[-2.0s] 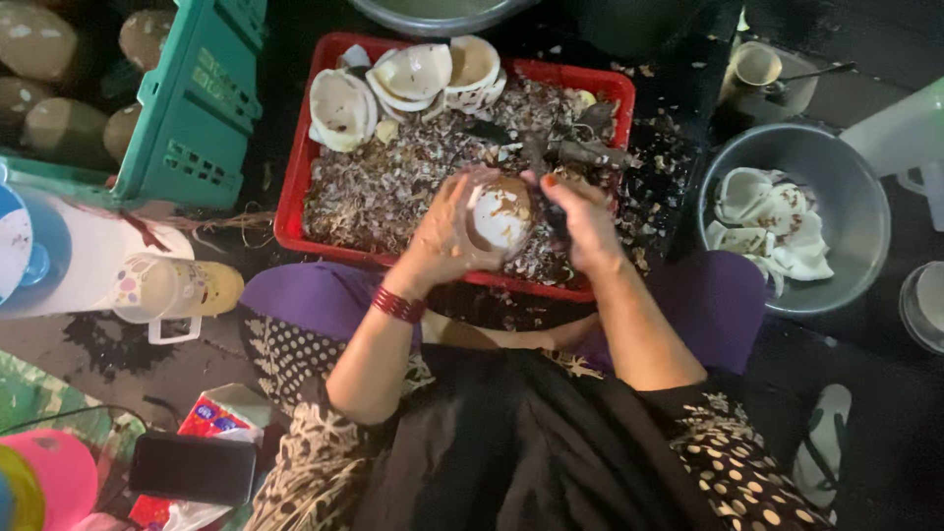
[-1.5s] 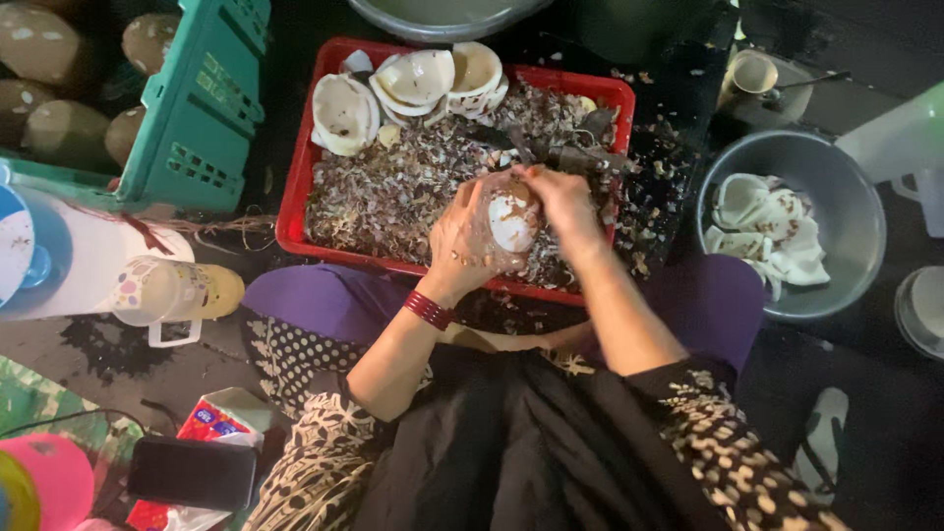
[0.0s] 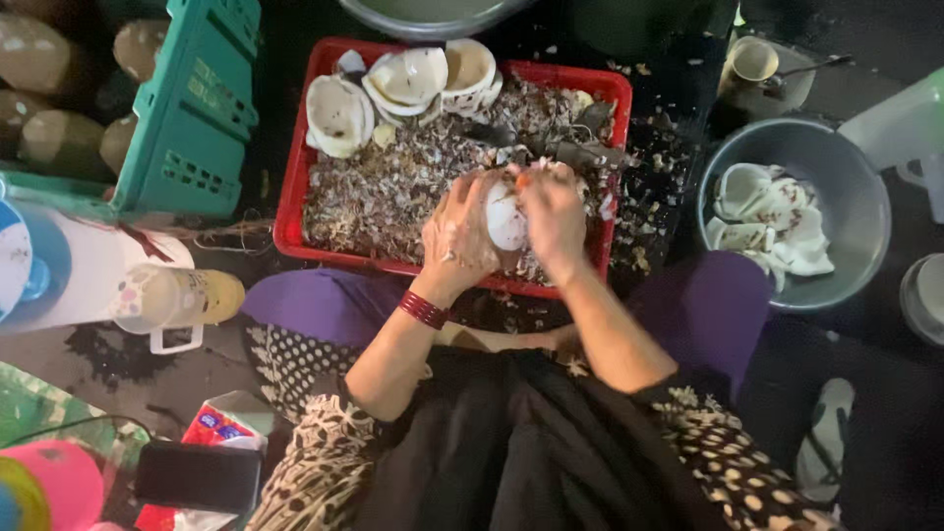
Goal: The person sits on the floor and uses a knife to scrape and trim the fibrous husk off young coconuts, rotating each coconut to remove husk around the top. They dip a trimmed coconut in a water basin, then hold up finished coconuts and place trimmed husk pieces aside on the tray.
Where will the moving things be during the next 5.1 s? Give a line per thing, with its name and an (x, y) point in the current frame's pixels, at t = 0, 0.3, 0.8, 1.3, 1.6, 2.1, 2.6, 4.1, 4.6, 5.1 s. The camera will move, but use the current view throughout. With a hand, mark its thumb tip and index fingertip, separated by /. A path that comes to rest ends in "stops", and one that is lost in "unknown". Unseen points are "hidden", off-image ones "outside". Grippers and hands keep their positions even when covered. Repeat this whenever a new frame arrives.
small paring knife: (519, 177) (518, 174) (515, 170) (513, 166) (488, 191) hidden hidden hidden (480, 198) (504, 161)
right hand: (524, 181)/(514, 190) (528, 190)/(516, 188) (515, 184)/(510, 197) (525, 170)/(511, 178) (516, 186)/(513, 186) (522, 187)/(515, 174) (497, 191)/(497, 178) (514, 191)/(509, 180) (511, 201)/(508, 186) (504, 184)/(494, 186)

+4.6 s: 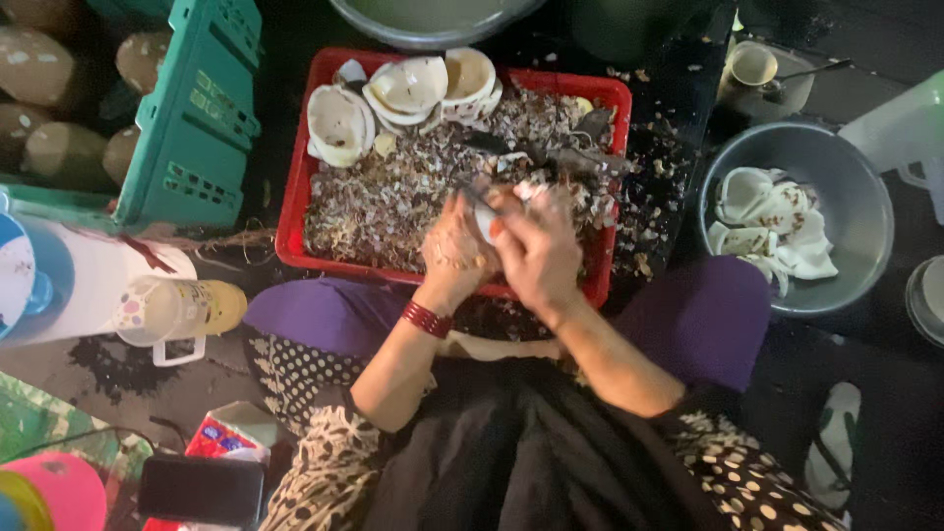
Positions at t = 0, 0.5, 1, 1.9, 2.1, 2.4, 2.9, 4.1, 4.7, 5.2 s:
peeled white coconut: (490, 221) (501, 226) (492, 218) (499, 220) (495, 218) (511, 222) (506, 220) stops
small paring knife: (481, 205) (505, 167) hidden hidden hidden (531, 180) (523, 171) (528, 170) (476, 184) (547, 176)
left hand: (513, 239)/(488, 180) (516, 256)/(492, 180) (502, 241)/(483, 180) (516, 254)/(493, 181) (516, 246)/(493, 178) (520, 262)/(503, 181) (516, 260)/(494, 186) (519, 253)/(494, 185) (517, 239)/(494, 183) (513, 261)/(496, 181)
right hand: (512, 208)/(509, 193) (505, 191)/(496, 193) (509, 184)/(500, 188) (514, 189)/(503, 191) (500, 208)/(499, 195) (535, 173)/(518, 177) (515, 190)/(511, 197) (521, 190)/(508, 198) (518, 199)/(516, 200) (555, 180)/(530, 176)

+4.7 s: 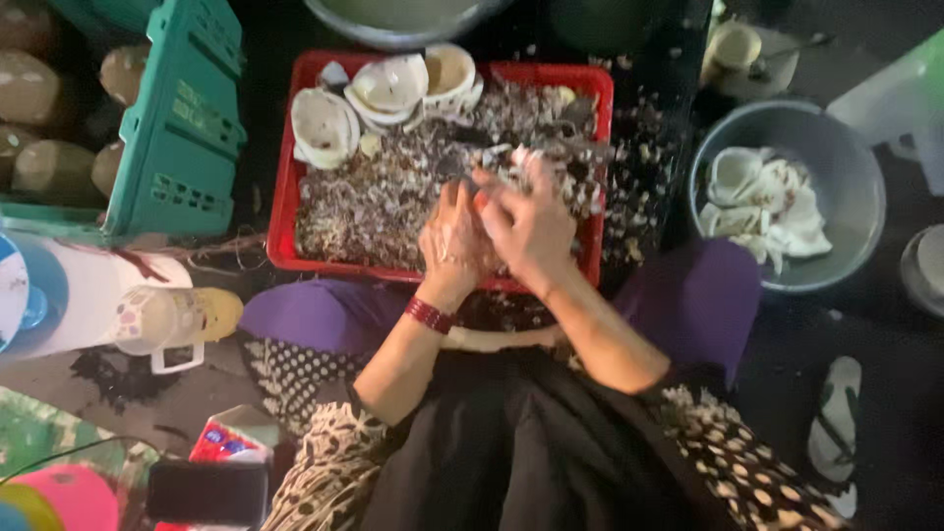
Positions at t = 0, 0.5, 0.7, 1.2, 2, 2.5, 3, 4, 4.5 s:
peeled white coconut: (491, 218) (491, 213) (494, 213) (500, 210) (497, 211) (436, 104) (437, 21) (418, 38) outside
small paring knife: (465, 180) (533, 168) (539, 175) (518, 177) (529, 171) hidden hidden hidden hidden
left hand: (508, 232)/(481, 178) (505, 254)/(482, 176) (509, 256)/(470, 176) (518, 254)/(485, 167) (512, 251)/(504, 179) (476, 125)/(409, 57) (452, 13)/(450, 3) (437, 5)/outside outside
right hand: (507, 192)/(505, 194) (541, 172)/(518, 169) (542, 172)/(521, 177) (530, 186)/(526, 170) (530, 177)/(527, 171) (507, 115)/(494, 92) (462, 34)/(471, 39) outside outside

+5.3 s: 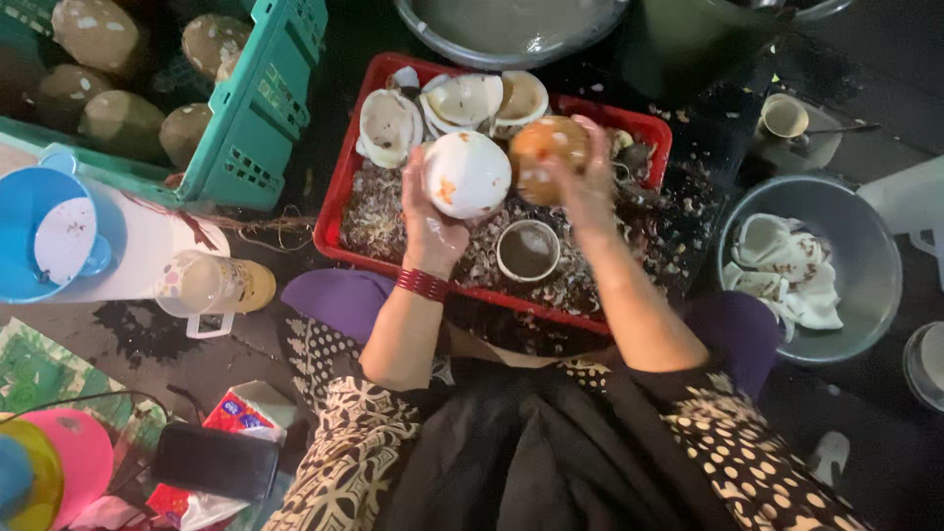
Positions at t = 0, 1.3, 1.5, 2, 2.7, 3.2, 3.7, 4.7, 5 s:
peeled white coconut: (466, 174) (443, 166) (435, 164) (433, 175) (349, 140) outside outside (53, 125) (369, 117)
brown coconut with white flecks: (549, 158) (498, 166) stops
large knife with wooden handle: hidden (582, 166) (587, 182) (468, 226) (374, 163) outside (70, 191) (251, 153) (357, 173)
left hand: (414, 156)/(455, 140) (382, 174)/(424, 144) (377, 173)/(415, 147) (376, 165)/(416, 136) (271, 147)/(336, 110) outside outside (1, 136)/outside (305, 150)/(353, 99)
right hand: (539, 159)/(570, 117) (559, 221)/(592, 191) (562, 231)/(587, 200) (506, 248)/(505, 252) (417, 181)/(425, 149) (152, 164)/(181, 164) (187, 178)/(208, 169) (348, 181)/(356, 179) (439, 223)/(446, 224)

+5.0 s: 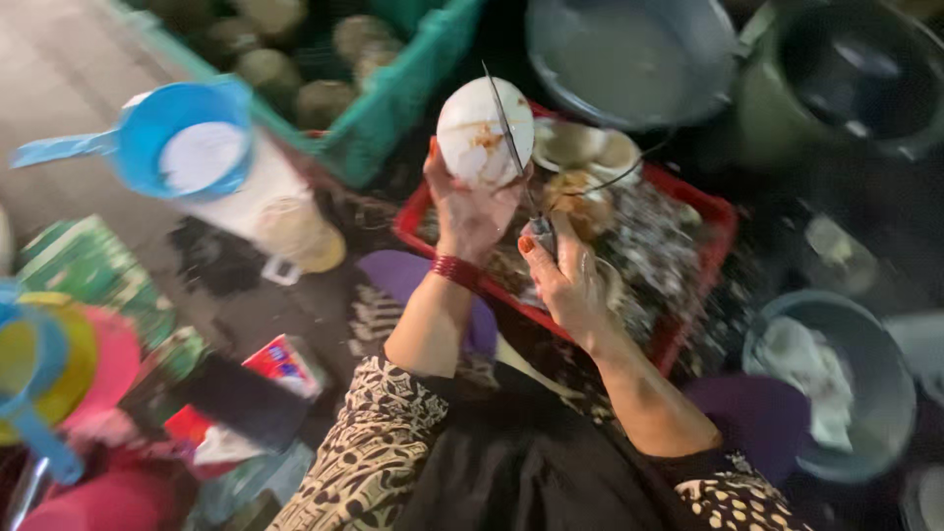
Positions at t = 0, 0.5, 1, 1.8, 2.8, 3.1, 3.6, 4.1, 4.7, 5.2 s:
peeled white coconut: (485, 131) (559, 186) (561, 190) (553, 212) (582, 249) (587, 256) (604, 267) (590, 269) (623, 279) (791, 313)
large knife with wooden handle: (518, 162) (581, 243) (573, 213) (552, 204) hidden hidden hidden hidden hidden (613, 266)
left hand: (424, 143)/(475, 113) (501, 177)/(538, 158) (510, 169)/(553, 170) (556, 228)/(530, 155) (576, 268)/(569, 202) (581, 277)/(571, 211) (571, 296)/(587, 223) (545, 238)/(574, 213) (588, 303)/(599, 255) (541, 299)/(552, 265)
right hand: (530, 235)/(530, 239) (575, 261)/(570, 263) (572, 273)/(589, 253) (568, 263)/(591, 237) (568, 298)/(593, 223) (569, 300)/(589, 237) (641, 293)/(635, 234) (604, 295)/(621, 248) (619, 305)/(644, 247) (797, 321)/(779, 302)

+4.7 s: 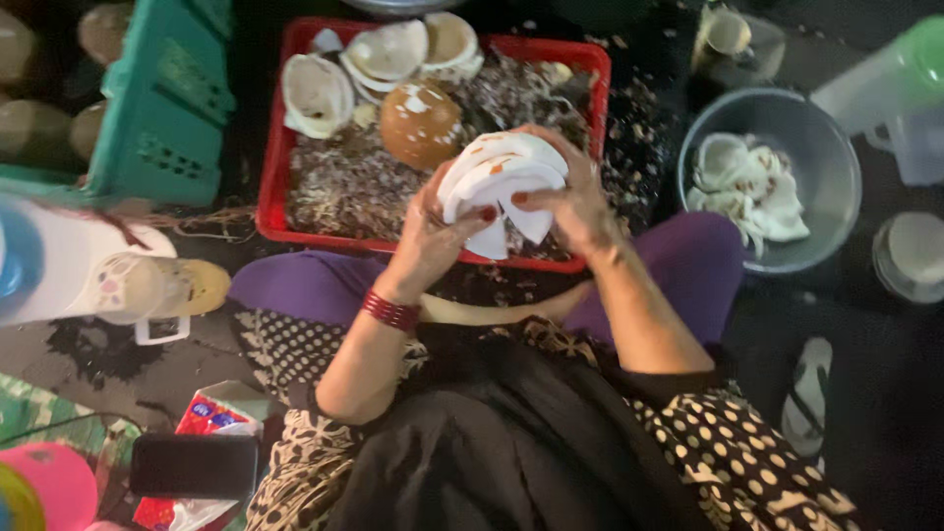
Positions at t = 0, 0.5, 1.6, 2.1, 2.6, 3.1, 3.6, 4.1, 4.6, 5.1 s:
peeled white coconut: (501, 180) (700, 132) (768, 213) stops
brown coconut with white flecks: (420, 124) (420, 124) (419, 115) (428, 149) (480, 188) (482, 192) (485, 187) (484, 184) (484, 185) (486, 191)
large knife with wooden handle: hidden (508, 166) (516, 156) (540, 121) (556, 165) (539, 163) (537, 152) (499, 208) (504, 189) (526, 172)
left hand: (490, 218)/(479, 164) (450, 233)/(448, 193) (452, 144)/(388, 81) (427, 170)/(415, 120) (506, 232)/(457, 145) (498, 239)/(457, 153) (510, 230)/(476, 145) (511, 232)/(478, 147) (508, 230)/(474, 148) (513, 233)/(471, 151)
right hand: (518, 206)/(517, 134) (709, 137)/(691, 125) (559, 214)/(547, 180) (543, 168)/(540, 163) (543, 182)/(539, 194) (546, 167)/(537, 185) (539, 168)/(537, 167) (496, 229)/(520, 149) (503, 212)/(512, 154) (521, 191)/(529, 148)

